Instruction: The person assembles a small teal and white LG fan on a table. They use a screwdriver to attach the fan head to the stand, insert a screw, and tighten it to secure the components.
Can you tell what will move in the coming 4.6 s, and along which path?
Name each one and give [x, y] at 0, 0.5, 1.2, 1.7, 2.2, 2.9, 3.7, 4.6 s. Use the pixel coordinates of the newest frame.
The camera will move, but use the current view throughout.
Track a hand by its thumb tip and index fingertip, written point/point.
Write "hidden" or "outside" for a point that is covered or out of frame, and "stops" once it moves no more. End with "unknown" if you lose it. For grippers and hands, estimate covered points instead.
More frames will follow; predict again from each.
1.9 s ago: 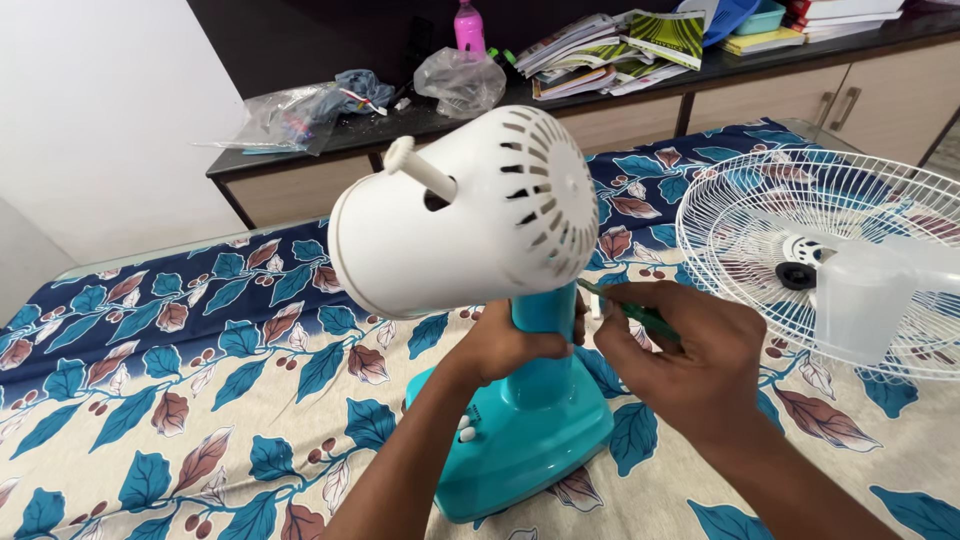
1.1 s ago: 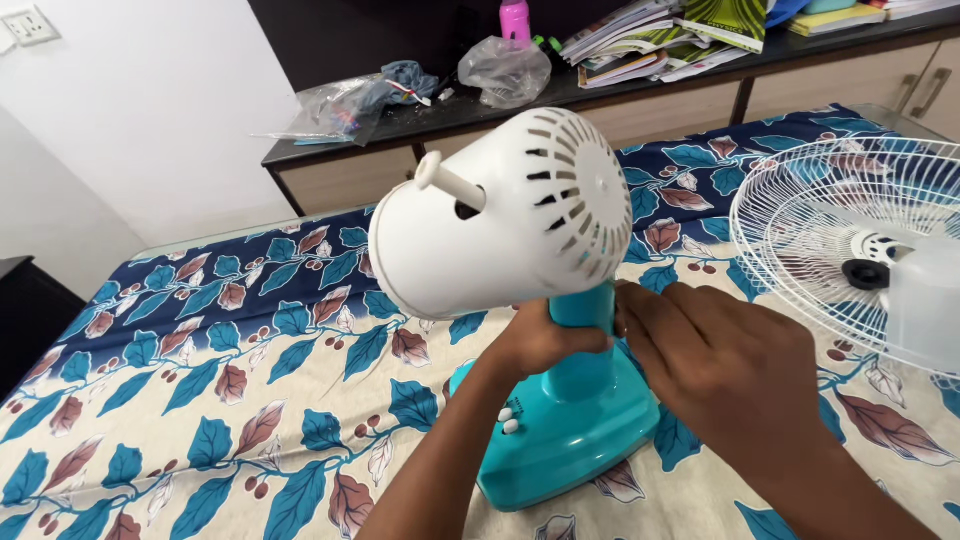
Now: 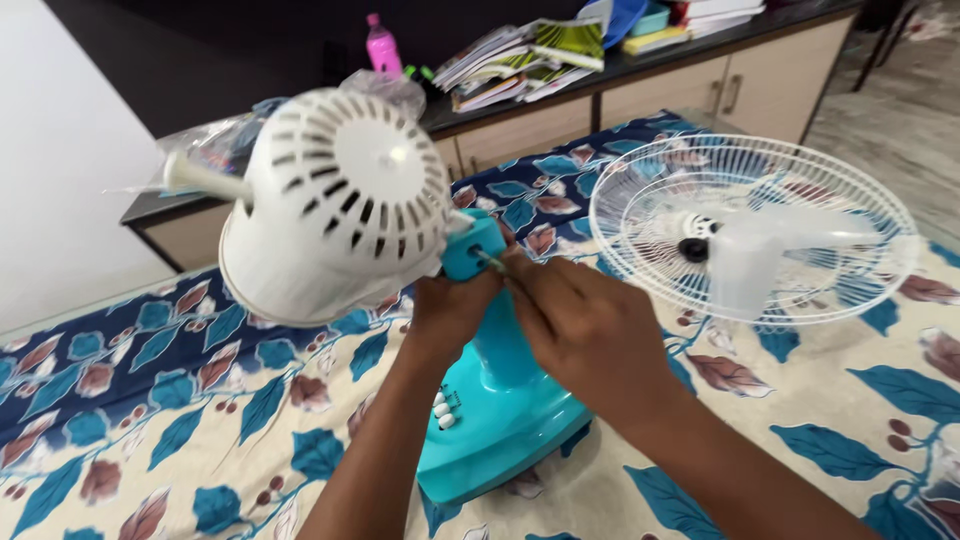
teal and white table fan body: [468, 262] [527, 261] [523, 273] [525, 279] [525, 280] [526, 276] [522, 287] [518, 297]
green screwdriver: [498, 266] [572, 265] [567, 280] [577, 278] [573, 273] [570, 282] [570, 283] [567, 293]
left hand: [503, 268]/[499, 243] [575, 256]/[567, 230] [587, 268]/[576, 252] [592, 272]/[584, 254] [586, 278]/[569, 215] [588, 284]/[581, 255] [588, 279]/[584, 269] [592, 296]/[586, 268]
right hand: [515, 291]/[514, 265] [586, 295]/[577, 256] [577, 308]/[600, 308] [598, 286]/[571, 314] [607, 302]/[603, 271] [572, 300]/[562, 314] [595, 318]/[590, 273] [577, 312]/[567, 352]

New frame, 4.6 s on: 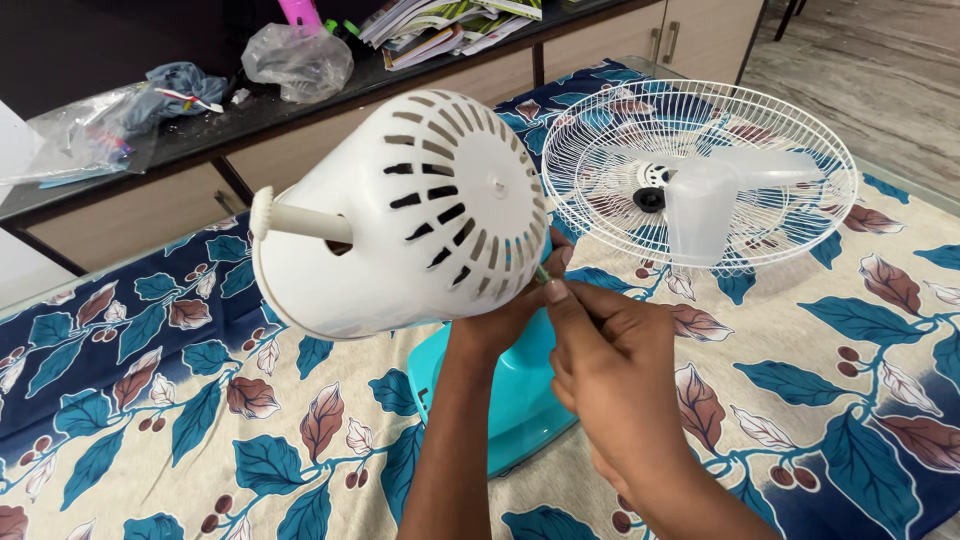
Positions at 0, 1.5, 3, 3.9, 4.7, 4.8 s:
green screwdriver: [545, 278] [552, 277] [548, 269] [595, 295] [548, 264] [542, 260]
left hand: [567, 276]/[559, 247] [565, 265]/[558, 243] [564, 260]/[557, 238] [564, 265]/[557, 229] [564, 262]/[556, 228] [558, 267]/[544, 214]
right hand: [556, 298]/[550, 343] [563, 276]/[551, 293] [552, 286]/[542, 307] [565, 280]/[556, 277] [579, 290]/[563, 260] [588, 297]/[564, 257]

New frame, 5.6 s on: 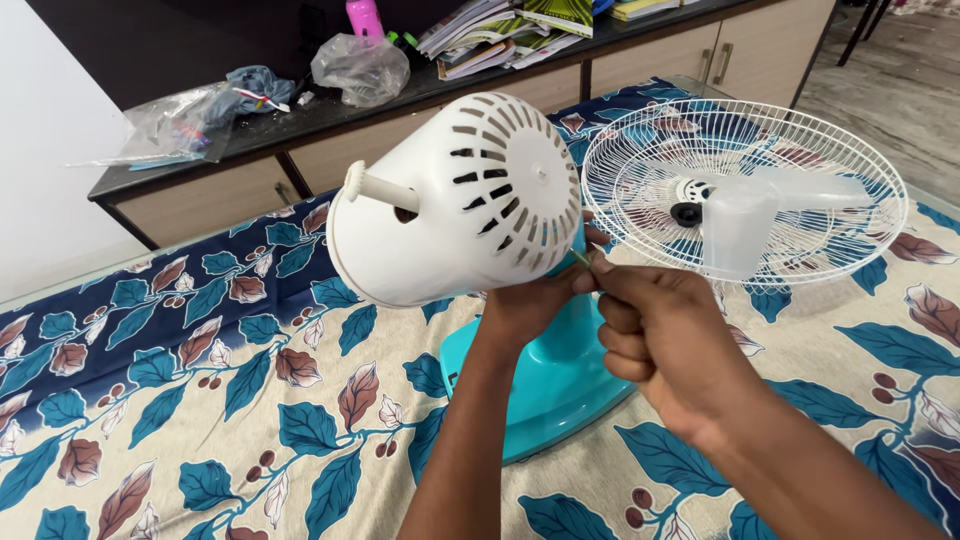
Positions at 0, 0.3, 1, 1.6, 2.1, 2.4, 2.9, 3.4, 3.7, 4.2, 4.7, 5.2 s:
teal and white table fan body: [528, 267] [526, 267] [528, 268] [549, 270] [421, 241] [402, 261] [423, 280] [424, 295] [423, 298] [381, 275] [418, 244] [467, 255]
green screwdriver: [583, 262] [588, 268] [605, 292] [641, 267] [629, 278] [621, 270] [611, 272] [612, 275] [609, 279] [610, 278] [598, 280] hidden
left hand: [601, 272]/[587, 213] [597, 266]/[587, 213] [599, 261]/[583, 215] [601, 265]/[542, 245] [483, 293]/[448, 234] [430, 346]/[440, 263] [438, 374]/[454, 287] [477, 325]/[416, 309] [475, 320]/[400, 308] [425, 284]/[381, 274] [456, 278]/[442, 249] [478, 297]/[465, 232]
right hand: [609, 268]/[590, 294] [608, 271]/[598, 287] [618, 278]/[630, 325] [651, 240]/[639, 284] [635, 254]/[634, 298] [628, 258]/[627, 301] [618, 263]/[621, 305] [615, 266]/[617, 308] [612, 268]/[617, 308] [614, 266]/[617, 307] [604, 273]/[610, 313] [596, 290]/[598, 316]

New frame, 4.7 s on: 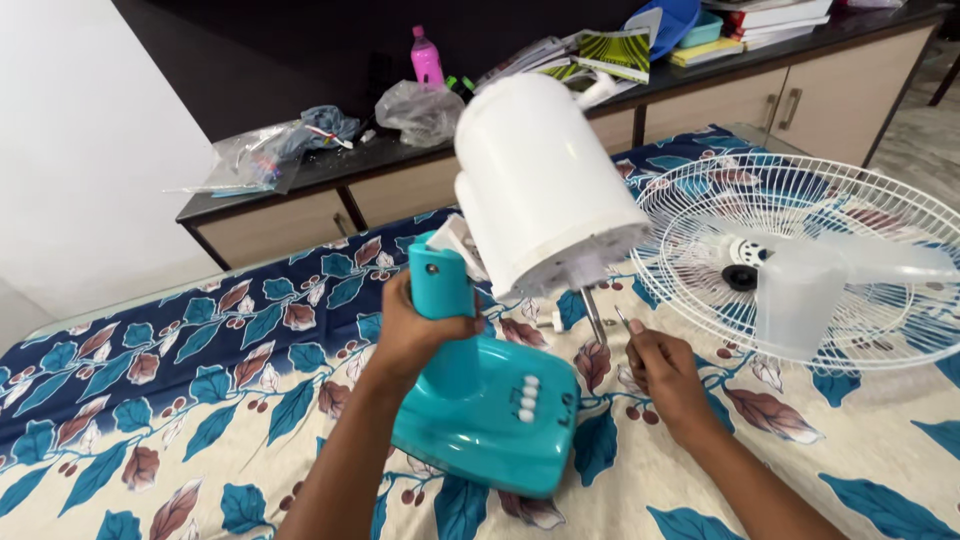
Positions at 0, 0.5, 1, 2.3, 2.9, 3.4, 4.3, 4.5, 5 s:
teal and white table fan body: [444, 288] [495, 297] [495, 330] [485, 367] [464, 331] [464, 334] [470, 339] [466, 329] [461, 338]
green screwdriver: [629, 333] hidden hidden [593, 406] [590, 403] [587, 399] hidden hidden [629, 389]
screw with white knob: [554, 321] [554, 321] [554, 321] [554, 321] [554, 321] [554, 321] [552, 322] [552, 322] [544, 206]
left hand: [478, 325]/[467, 294] [501, 343]/[496, 273] [491, 351]/[471, 281] [457, 279]/[589, 233] [400, 257]/[446, 112] [409, 261]/[468, 129] [411, 257]/[465, 120] [411, 243]/[453, 111] [429, 260]/[430, 106]
right hand: [636, 326]/[640, 369] [628, 342]/[629, 370] [627, 336]/[609, 359] [563, 415]/[571, 381] [558, 415]/[570, 382] [559, 416]/[568, 382] [563, 342]/[545, 326] [551, 330]/[539, 318] [534, 232]/[513, 179]

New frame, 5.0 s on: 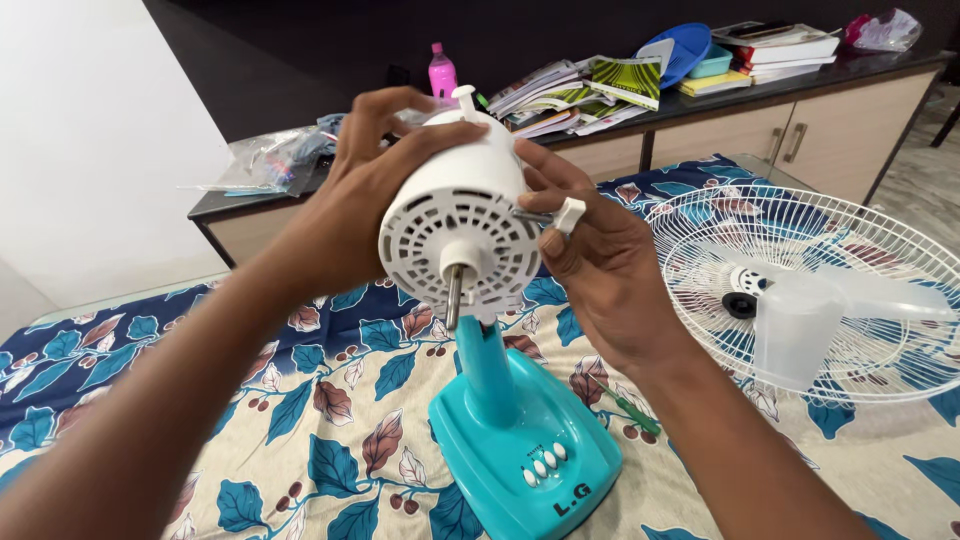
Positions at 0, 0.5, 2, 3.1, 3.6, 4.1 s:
teal and white table fan body: [480, 333] [489, 319] [492, 437] [459, 448] [464, 439] [457, 416]
green screwdriver: [630, 409] [630, 409] [630, 409] [630, 409] [630, 409] [643, 363]
screw with white knob: [562, 216] [568, 223] [687, 337] [643, 438] [688, 379] hidden
left hand: [450, 265]/[463, 129] [515, 311]/[477, 290] [497, 482]/[502, 458] [449, 491]/[473, 436] [441, 460]/[458, 401] [433, 430]/[449, 383]
right hand: [550, 240]/[533, 194] [532, 254]/[526, 211] [665, 347]/[645, 322] [625, 452]/[617, 424] [704, 389]/[699, 363] [644, 376]/[649, 365]

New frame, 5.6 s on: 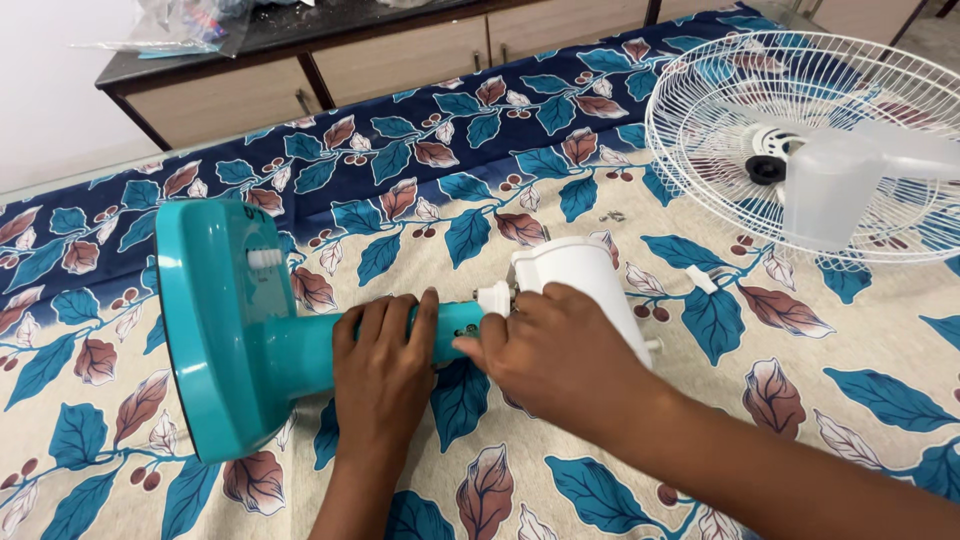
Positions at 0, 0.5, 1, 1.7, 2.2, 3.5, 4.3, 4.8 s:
green screwdriver: [471, 333] [489, 343] [505, 328] [474, 342] hidden [700, 289] [768, 273] [768, 273]
screw with white knob: [701, 279] [701, 279] [701, 279] [701, 279] [701, 279] hidden [462, 322] [451, 335]
left hand: [416, 334]/[428, 291] [398, 367]/[399, 309] [394, 371]/[397, 310] [388, 361]/[396, 308] [398, 372]/[397, 303] [406, 372]/[400, 303] [394, 361]/[399, 301] [395, 358]/[401, 299]
right hand: [470, 355]/[513, 349] [514, 383]/[495, 363] [527, 349]/[510, 321] [488, 357]/[482, 342] [455, 339]/[496, 321] [704, 297]/[696, 269] [490, 329]/[462, 316] [487, 346]/[462, 327]

